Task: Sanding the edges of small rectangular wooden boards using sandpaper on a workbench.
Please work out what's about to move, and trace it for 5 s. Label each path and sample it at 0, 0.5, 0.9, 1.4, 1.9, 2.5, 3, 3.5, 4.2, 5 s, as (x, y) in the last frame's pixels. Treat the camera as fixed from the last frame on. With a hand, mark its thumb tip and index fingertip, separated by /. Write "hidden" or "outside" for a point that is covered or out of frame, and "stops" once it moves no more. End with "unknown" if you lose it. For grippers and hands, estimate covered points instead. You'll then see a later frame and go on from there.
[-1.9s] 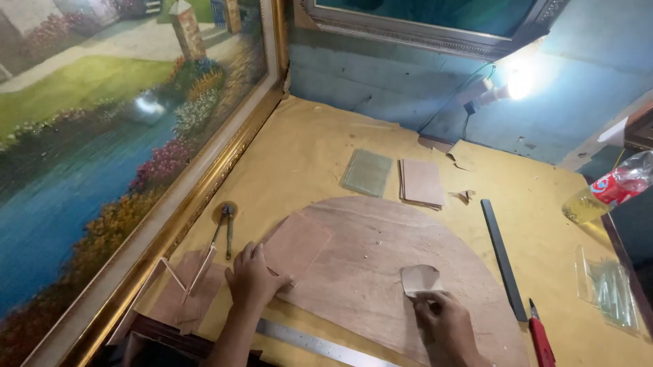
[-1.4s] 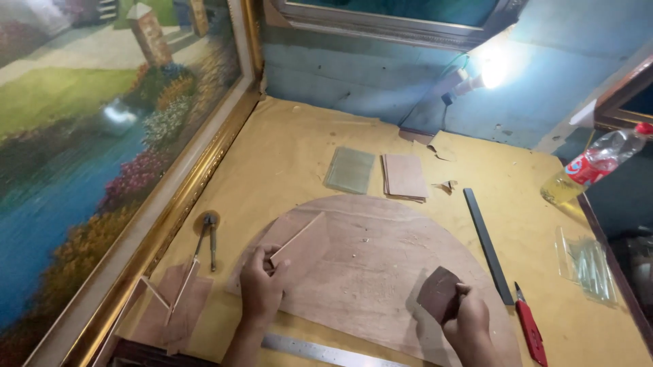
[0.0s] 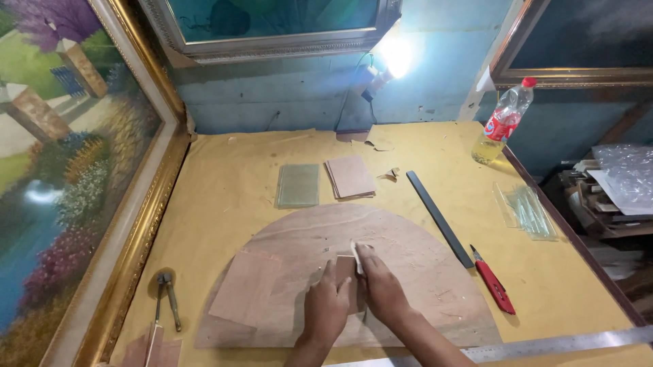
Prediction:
small rectangular plywood board: (347, 281) (350, 281) (347, 280) (348, 279) (345, 277) (347, 281) (351, 280) (351, 279) (356, 280) (359, 277)
piece of sandpaper: (357, 259) (366, 258) (361, 259) (358, 260) (352, 263) (345, 266) (349, 265) (347, 261) (365, 263) (370, 264)
left hand: (348, 279)/(333, 258) (346, 275)/(331, 256) (344, 274)/(330, 251) (346, 273)/(331, 252) (344, 274)/(331, 255) (340, 278)/(345, 258) (344, 271)/(345, 260) (347, 278)/(348, 266) (356, 279)/(344, 259) (357, 274)/(346, 255)
right hand: (363, 273)/(358, 243) (368, 275)/(367, 242) (371, 272)/(358, 244) (365, 273)/(356, 243) (358, 276)/(350, 247) (349, 275)/(338, 252) (352, 273)/(343, 248) (353, 271)/(342, 244) (367, 268)/(359, 246) (374, 269)/(367, 246)

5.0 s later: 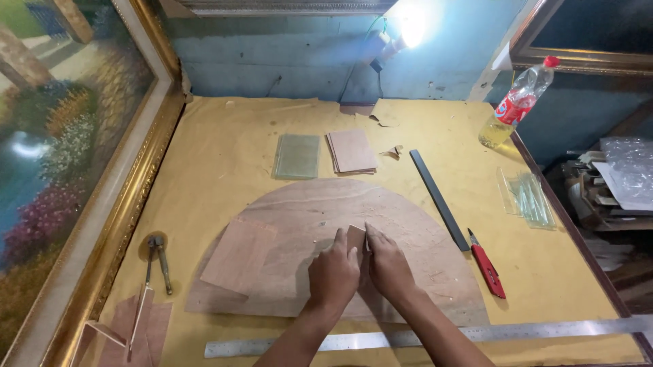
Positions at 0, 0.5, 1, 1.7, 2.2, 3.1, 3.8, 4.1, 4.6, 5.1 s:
piece of sandpaper: (367, 241) (355, 235) (352, 237) (363, 243) (353, 243) (357, 234) (369, 247) (355, 236) (360, 239) (374, 239)
left hand: (354, 250)/(344, 230) (349, 247)/(350, 244) (343, 253)/(349, 241) (352, 254)/(342, 232) (347, 247)/(350, 243) (356, 246)/(353, 229) (348, 249)/(340, 229) (352, 248)/(348, 226) (350, 250)/(339, 230) (360, 254)/(354, 234)
right hand: (371, 246)/(366, 222) (358, 245)/(350, 216) (360, 254)/(349, 221) (364, 254)/(363, 225) (357, 253)/(345, 229) (366, 250)/(351, 222) (379, 257)/(365, 232) (364, 251)/(348, 217) (370, 260)/(357, 224) (380, 253)/(374, 223)

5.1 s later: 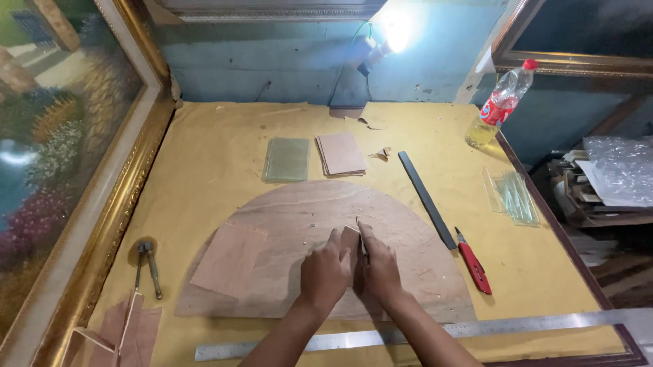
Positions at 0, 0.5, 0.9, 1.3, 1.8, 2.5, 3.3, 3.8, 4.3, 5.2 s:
small rectangular plywood board: (350, 252) (359, 250) (370, 260) (360, 259) (348, 257) (341, 252) (349, 256) (348, 253) (348, 249) (342, 261)
piece of sandpaper: (361, 236) (371, 233) (375, 244) (361, 237) (346, 234) (351, 234) (354, 238) (349, 226) (358, 233) (341, 241)
left hand: (347, 251)/(340, 231) (358, 252)/(343, 228) (362, 247)/(358, 266) (352, 258)/(353, 253) (350, 250)/(344, 250) (345, 248)/(332, 261) (346, 244)/(343, 256) (353, 256)/(354, 263) (353, 240)/(341, 255) (337, 244)/(337, 246)
right hand: (367, 250)/(361, 221) (383, 245)/(367, 218) (386, 251)/(371, 230) (373, 248)/(356, 223) (358, 249)/(343, 217) (357, 241)/(349, 219) (357, 251)/(355, 223) (362, 243)/(345, 212) (365, 247)/(357, 219) (353, 253)/(334, 228)

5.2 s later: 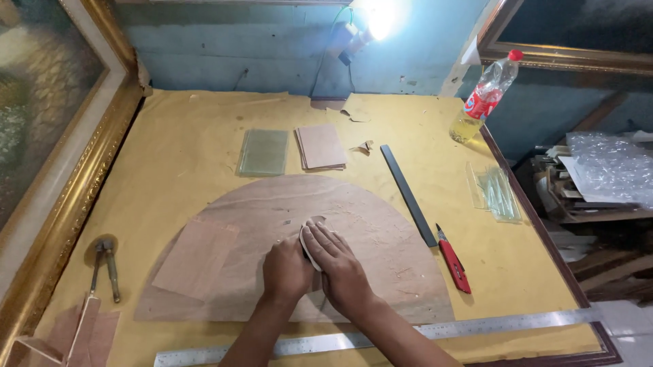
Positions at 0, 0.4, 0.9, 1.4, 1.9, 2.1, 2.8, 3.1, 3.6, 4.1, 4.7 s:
small rectangular plywood board: (314, 265) (311, 255) (315, 261) (316, 258) (319, 255) stops
piece of sandpaper: (310, 245) (324, 238) (311, 237) (321, 239) (328, 236) (324, 236) (339, 233) (320, 235) (326, 237) (325, 234) (339, 237)
left hand: (309, 246)/(310, 248) (310, 250)/(300, 256) (312, 252)/(308, 252) (309, 249)/(308, 254) (311, 251)/(309, 257) (317, 236)/(312, 252) (328, 249)/(312, 255) (324, 238)/(319, 249) (308, 253)/(306, 256) (317, 246)/(316, 250) (316, 250)/(310, 255)
right hand: (323, 258)/(303, 230) (331, 251)/(321, 224) (318, 260)/(309, 220) (329, 261)/(320, 221) (335, 255)/(324, 217) (336, 252)/(324, 219) (343, 247)/(341, 219) (326, 250)/(317, 219) (335, 258)/(321, 220) (338, 252)/(319, 216) (342, 256)/(339, 222)

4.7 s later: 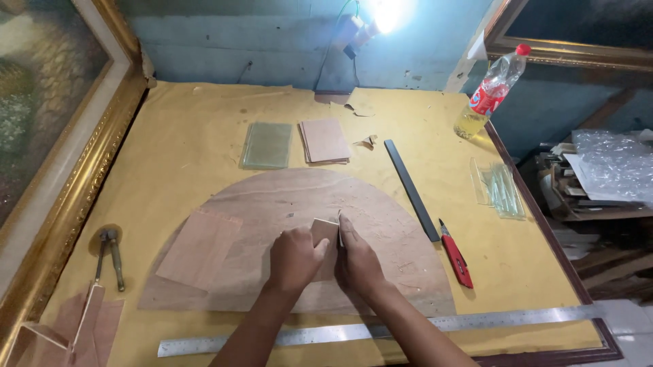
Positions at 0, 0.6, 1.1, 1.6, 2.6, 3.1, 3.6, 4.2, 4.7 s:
piece of sandpaper: (341, 229) (337, 228) (342, 233) (339, 231) (340, 227) (338, 226) (336, 227) (323, 231) (318, 232)
left hand: (318, 242)/(311, 247) (324, 240)/(305, 248) (325, 241)/(307, 247) (316, 240)/(307, 245) (319, 237)/(311, 244) (319, 236)/(314, 246) (318, 239)/(309, 247) (323, 230)/(321, 242) (333, 231)/(320, 245)
right hand: (343, 249)/(340, 215) (345, 241)/(331, 217) (349, 254)/(338, 223) (349, 252)/(337, 219) (346, 241)/(338, 213) (343, 235)/(333, 212) (341, 239)/(333, 211) (328, 244)/(320, 213) (324, 246)/(315, 218)

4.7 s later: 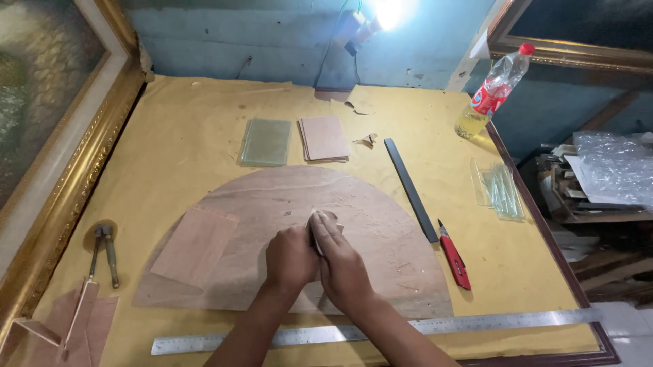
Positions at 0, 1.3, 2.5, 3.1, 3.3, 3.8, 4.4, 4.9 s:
small rectangular plywood board: (317, 253) (316, 247) (313, 251) (320, 251) (326, 247) (320, 245) (324, 247) (328, 245)
piece of sandpaper: (316, 231) (338, 235) (313, 228) (322, 226) (341, 227) (340, 231) (335, 226) (342, 229)
left hand: (331, 230)/(318, 244) (312, 240)/(299, 244) (313, 229)/(306, 238) (317, 235)/(313, 240) (326, 239)/(313, 246) (317, 237)/(306, 244) (315, 239)/(313, 247) (326, 232)/(316, 242)
right hand: (322, 246)/(313, 217) (341, 250)/(331, 222) (322, 244)/(306, 211) (327, 241)/(312, 208) (347, 241)/(341, 213) (347, 232)/(329, 214) (336, 231)/(322, 216) (351, 239)/(335, 212)

